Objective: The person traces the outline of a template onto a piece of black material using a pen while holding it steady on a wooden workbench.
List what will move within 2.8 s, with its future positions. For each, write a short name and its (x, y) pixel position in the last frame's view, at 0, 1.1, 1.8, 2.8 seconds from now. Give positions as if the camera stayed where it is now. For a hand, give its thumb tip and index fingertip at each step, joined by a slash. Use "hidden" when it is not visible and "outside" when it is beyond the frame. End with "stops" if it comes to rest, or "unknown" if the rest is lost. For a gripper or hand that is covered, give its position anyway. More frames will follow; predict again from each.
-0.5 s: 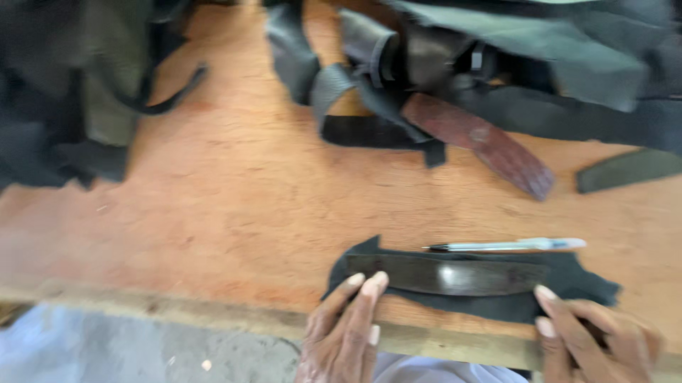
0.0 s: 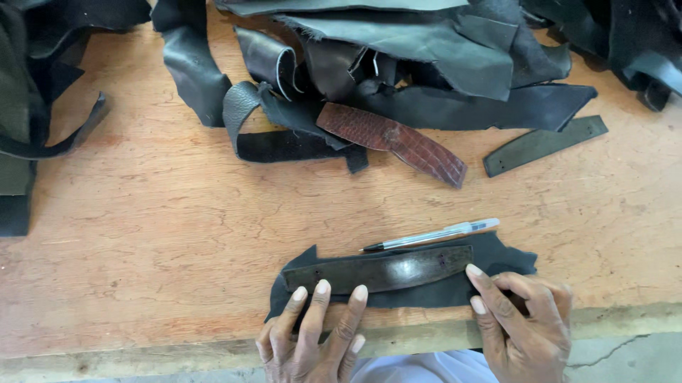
clear ballpoint pen: (430, 235) (387, 206) (383, 206) (272, 250)
left hand: (363, 331)/(358, 295) (388, 339)/(362, 273) (385, 336)/(368, 280) (383, 335)/(383, 281)
right hand: (471, 296)/(476, 272) (415, 223)/(369, 204) (390, 188)/(357, 185) (254, 297)/(258, 280)

